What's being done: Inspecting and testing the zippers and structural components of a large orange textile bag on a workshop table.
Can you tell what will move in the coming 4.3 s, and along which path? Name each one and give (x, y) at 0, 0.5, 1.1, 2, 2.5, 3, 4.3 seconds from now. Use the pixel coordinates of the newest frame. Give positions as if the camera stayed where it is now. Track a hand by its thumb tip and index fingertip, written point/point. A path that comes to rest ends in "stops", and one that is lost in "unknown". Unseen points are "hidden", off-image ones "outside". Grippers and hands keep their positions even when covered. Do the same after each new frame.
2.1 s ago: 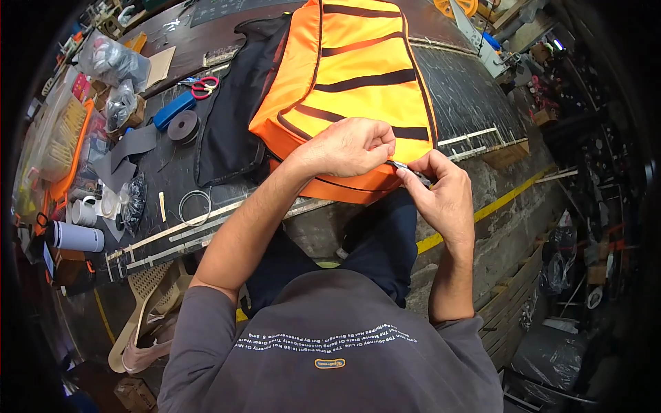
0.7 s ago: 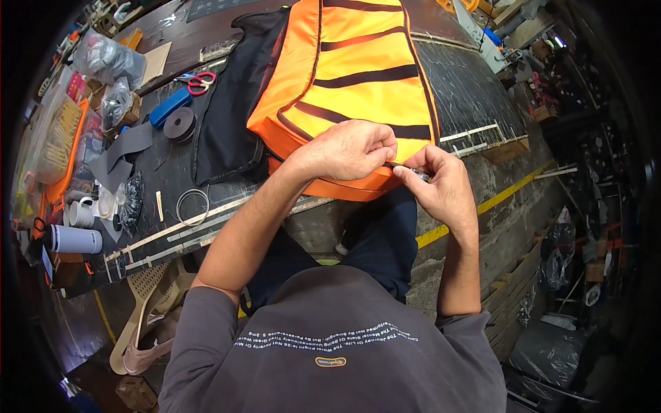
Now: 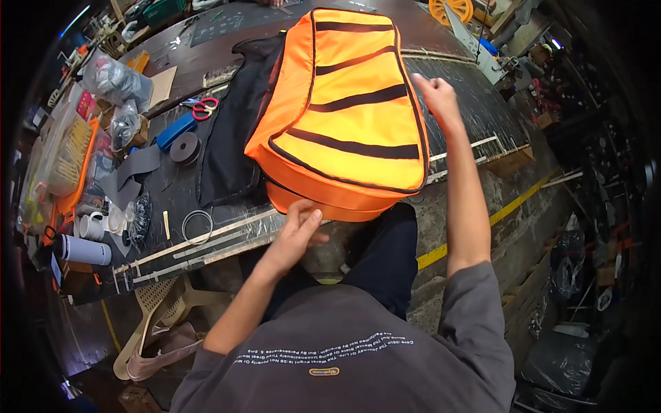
large orange bag with black stripes: (333, 112) (340, 116) (345, 116) (347, 119) (355, 120) (359, 120) (353, 115)
small metal thread snips: (427, 138) (436, 103) (448, 139) (461, 197) (459, 202) (463, 184) (469, 172)
left hand: (314, 207)/(312, 206) (278, 173)/(272, 159) (282, 168)/(278, 132) (406, 148)/(420, 142) (442, 144)/(441, 145) (433, 170)/(433, 166) (450, 145)/(446, 147)
right hand: (411, 80)/(428, 93) (408, 101)/(423, 106) (480, 103)/(484, 123) (451, 179)/(451, 195) (447, 184)/(449, 199) (450, 166)/(453, 181) (464, 167)/(471, 164)

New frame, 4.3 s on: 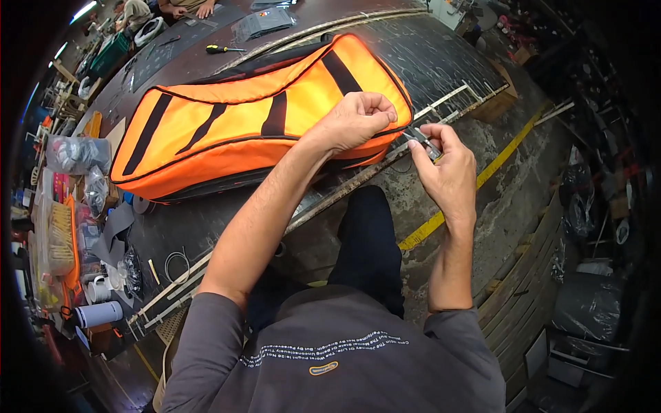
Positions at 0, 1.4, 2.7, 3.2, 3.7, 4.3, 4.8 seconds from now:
small metal thread snips: (423, 145) (427, 138) (421, 148) (411, 142) (418, 140) (413, 141) (402, 149)
left hand: (393, 117)/(392, 121) (381, 122)/(378, 119) (384, 121)/(382, 115) (391, 121)/(389, 122) (368, 94)/(365, 109) (384, 125)/(383, 120) (390, 145)/(388, 143)
right hand: (415, 140)/(425, 133) (404, 124)/(405, 136) (411, 145)/(421, 135) (404, 138)/(412, 133) (409, 136)/(420, 130) (402, 122)/(399, 129) (402, 125)/(398, 131)

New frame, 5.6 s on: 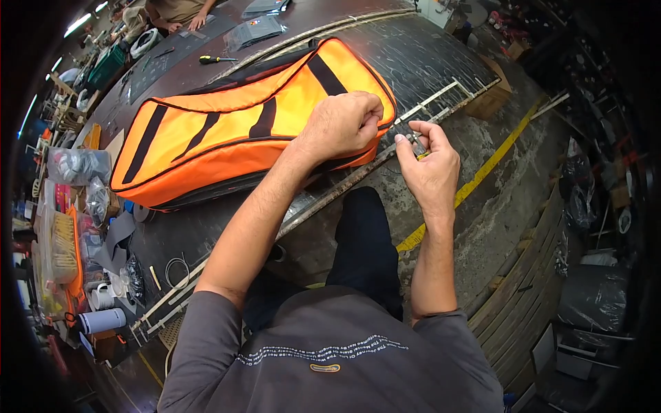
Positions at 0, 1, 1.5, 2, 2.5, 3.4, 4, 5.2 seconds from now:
large orange bag with black stripes: (256, 127) (256, 126) (256, 126) (254, 127) (255, 127) (241, 132) stops
small metal thread snips: (418, 146) (406, 144) (405, 142) (397, 137) (392, 134) (384, 137) (218, 260) hidden
left hand: (370, 122)/(369, 118) (372, 124)/(373, 117) (370, 119)/(373, 115) (372, 124)/(371, 120) (372, 125)/(371, 120) (290, 236)/(278, 242) (211, 290)/(207, 288) outside
right hand: (402, 135)/(415, 127) (398, 139)/(405, 133) (397, 137)/(403, 131) (391, 134)/(397, 128) (389, 133)/(395, 131) (367, 134)/(373, 126) (210, 272)/(189, 257) (244, 282)/(243, 277)

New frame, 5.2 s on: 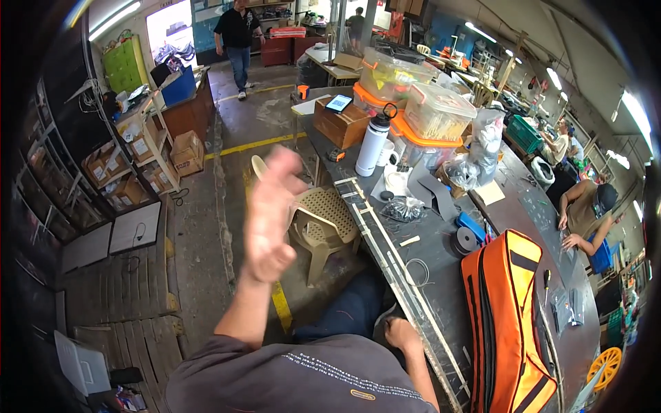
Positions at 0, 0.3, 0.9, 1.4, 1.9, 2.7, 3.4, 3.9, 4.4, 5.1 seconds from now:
large orange bag with black stripes: (506, 325) (506, 325) (506, 325) (506, 325) (506, 325) (509, 341) (512, 335) (512, 335) (512, 338) (518, 345)
left hand: (286, 249)/(286, 166) (427, 323)/(436, 313) (421, 326)/(421, 324) (416, 323)/(419, 320) (412, 321)/(413, 320) (502, 383)/(513, 381) (497, 385)/(500, 385) (486, 392)/(500, 389) (507, 395)/(511, 397) (509, 394)/(511, 393)
right hand: (386, 325)/(387, 322) (377, 348)/(381, 347) (364, 350)/(360, 348) (351, 376)/(345, 373) (361, 377)/(362, 371) outside (508, 408)/(495, 408) outside (505, 412)/(492, 410) outside

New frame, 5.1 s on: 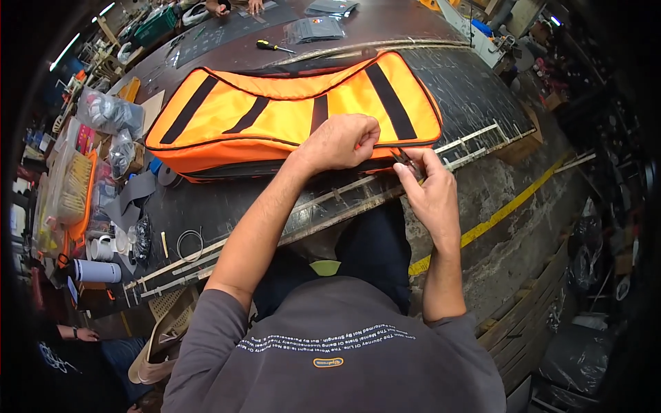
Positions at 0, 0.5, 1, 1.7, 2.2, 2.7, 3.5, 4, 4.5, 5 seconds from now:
large orange bag with black stripes: (297, 119) (294, 119) (292, 121) (292, 121) (293, 120) (292, 120) (291, 120) (290, 121) (294, 120) (281, 124)
small metal thread snips: (410, 165) (393, 156) (405, 164) (391, 159) (421, 161) (411, 167) (395, 163) (386, 161) (432, 180) (436, 180)
left hand: (368, 142)/(367, 139) (371, 145)/(369, 140) (368, 136)/(368, 133) (361, 121)/(359, 125) (364, 145)/(368, 141) (364, 144)/(366, 141) (364, 150)/(366, 144) (365, 148)/(365, 142) (386, 142)/(391, 136) (326, 128)/(315, 125)
right hand: (399, 163)/(410, 156) (387, 154)/(397, 150) (394, 161)/(404, 159) (384, 153)/(394, 153) (413, 155)/(422, 154) (399, 161)/(411, 156) (386, 160)/(396, 157) (378, 157)/(390, 156) (421, 173)/(433, 173) (417, 171)/(431, 163)

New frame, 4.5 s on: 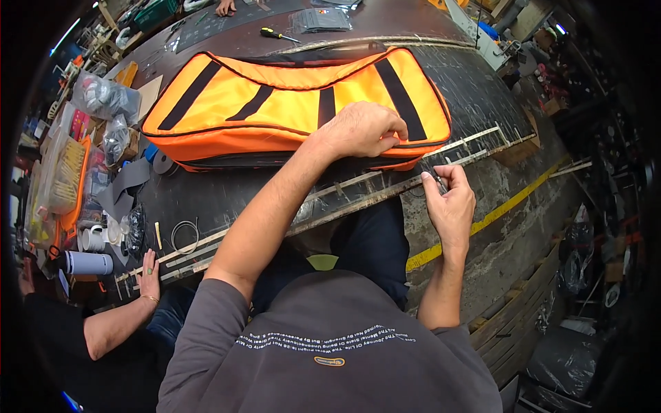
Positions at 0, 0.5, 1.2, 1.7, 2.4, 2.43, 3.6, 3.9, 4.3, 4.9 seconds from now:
large orange bag with black stripes: (299, 112) (288, 115) (283, 107) (314, 125) (314, 123) (314, 121) (367, 143) (373, 139) (373, 138) (338, 114)
small metal thread snips: (437, 180) (441, 179) (416, 162) (415, 162) (415, 162) (416, 161) (531, 132) (457, 276) (462, 250) (440, 121)
left hand: (393, 138)/(397, 133) (335, 122)/(324, 118) (202, 148)/(197, 129) (307, 195)/(312, 180) (162, 202)/(164, 196) (162, 200)/(165, 193) (286, 135)/(288, 132) (323, 99)/(335, 96) (321, 98)/(325, 96) (310, 83)/(308, 82)
right hand: (426, 172)/(438, 172) (422, 170)/(436, 163) (398, 144)/(411, 165) (401, 129)/(415, 157) (397, 146)/(395, 160) (397, 146)/(396, 161) (501, 123)/(519, 149) (437, 256)/(448, 279) (447, 226)/(445, 254) (433, 120)/(440, 106)

